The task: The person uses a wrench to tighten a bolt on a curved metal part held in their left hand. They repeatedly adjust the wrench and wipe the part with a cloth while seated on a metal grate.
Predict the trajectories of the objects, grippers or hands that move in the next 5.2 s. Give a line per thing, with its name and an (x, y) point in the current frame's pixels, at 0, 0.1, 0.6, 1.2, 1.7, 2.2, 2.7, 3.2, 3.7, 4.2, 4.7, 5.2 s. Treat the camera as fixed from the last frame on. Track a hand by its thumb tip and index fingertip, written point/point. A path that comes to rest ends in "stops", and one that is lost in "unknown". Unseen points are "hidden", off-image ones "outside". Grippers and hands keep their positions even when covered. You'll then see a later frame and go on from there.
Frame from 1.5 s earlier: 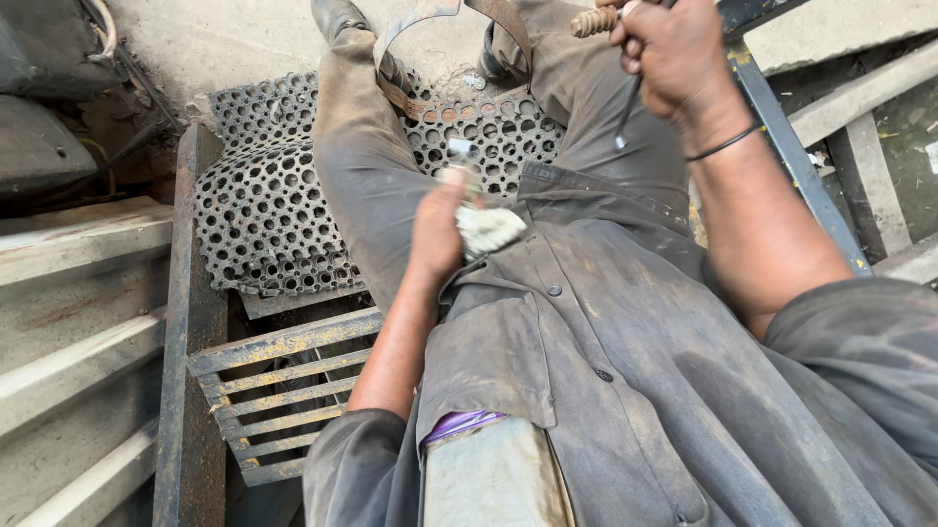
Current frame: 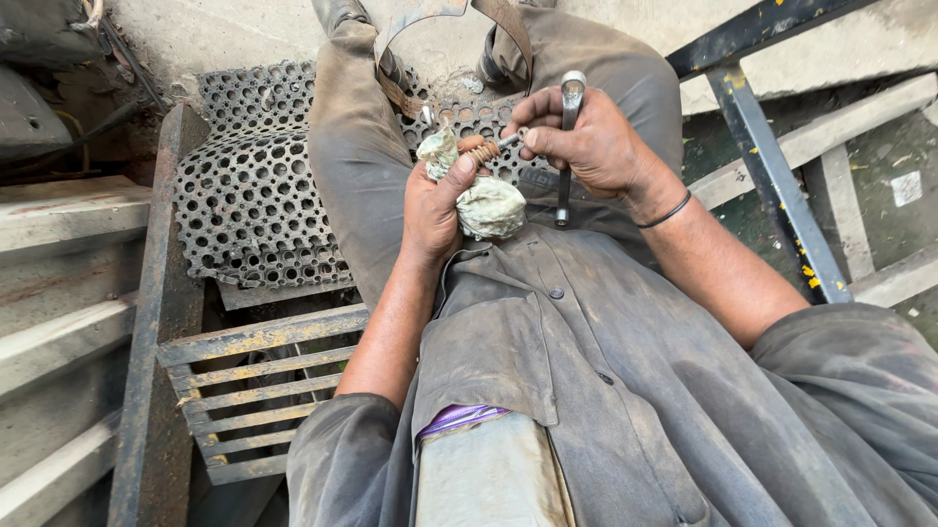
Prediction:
crumpled pale cloth: (487, 202) (489, 204) (492, 201) (494, 197) (499, 189) (493, 191) (490, 191) (491, 198) (485, 219) stops
bolt with rusty coil spring: (488, 149) (492, 151) (495, 150) (495, 147) (508, 147) (500, 146) (493, 145) (496, 151) (511, 119) (489, 146) stops
plain silver bolt: (428, 117) (435, 119) (445, 115) (450, 119) (481, 132) (465, 125) (460, 128) (457, 125) (443, 148) hidden hidden hidden
left hand: (467, 160)/(476, 142) (472, 161)/(481, 143) (475, 156)/(484, 141) (480, 156)/(486, 139) (502, 166)/(501, 148) (490, 163)/(492, 141) (482, 164)/(486, 143) (476, 160)/(483, 137) (427, 149)/(465, 197) (444, 143)/(468, 205) (448, 147)/(469, 203) (449, 141)/(487, 132)
right hand: (529, 135)/(520, 120) (530, 139)/(521, 124) (527, 137)/(516, 127) (524, 123)/(515, 135) (532, 101)/(531, 148) (547, 98)/(524, 129) (530, 110)/(521, 149) (524, 119)/(523, 149) (559, 116)/(553, 113) (536, 159)/(531, 154) (531, 158)/(531, 158) (518, 167)/(516, 149)

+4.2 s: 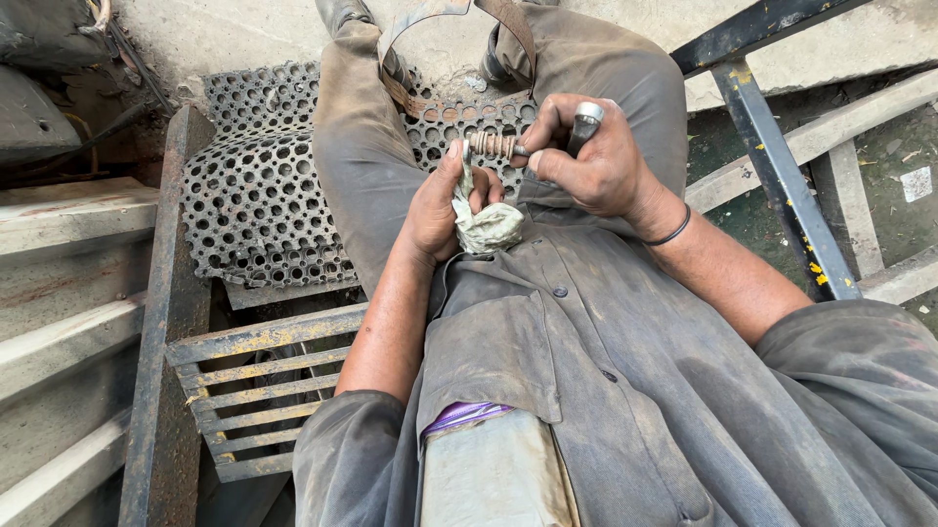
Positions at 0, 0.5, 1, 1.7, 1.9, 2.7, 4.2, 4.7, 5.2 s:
metal socket wrench: (577, 141) (576, 147) (562, 142) (559, 150) (552, 130) (511, 153) (526, 100) (495, 115) (505, 99)
crumpled pale cloth: (488, 224) (483, 224) (487, 221) (481, 221) (470, 218) (485, 197) hidden (442, 215) (475, 207)
bolt with rusty coil spring: (494, 145) (493, 149) (487, 146) (464, 144) (453, 135) (457, 107) (476, 172) (448, 163) (462, 177)
left hand: (449, 142)/(473, 204) (453, 146)/(473, 201) (454, 140)/(491, 131) (438, 135)/(470, 157) (425, 123)/(459, 146) (435, 108)/(447, 105) (475, 166)/(460, 181) (434, 143)/(440, 162) (441, 157)/(453, 170)
right hand: (541, 157)/(536, 152) (536, 157)/(536, 157) (523, 166)/(521, 147) (540, 97)/(531, 121) (532, 111)/(544, 145) (509, 91)/(505, 142) (477, 41)/(478, 20) (486, 34)/(476, 93) outside/(492, 26)

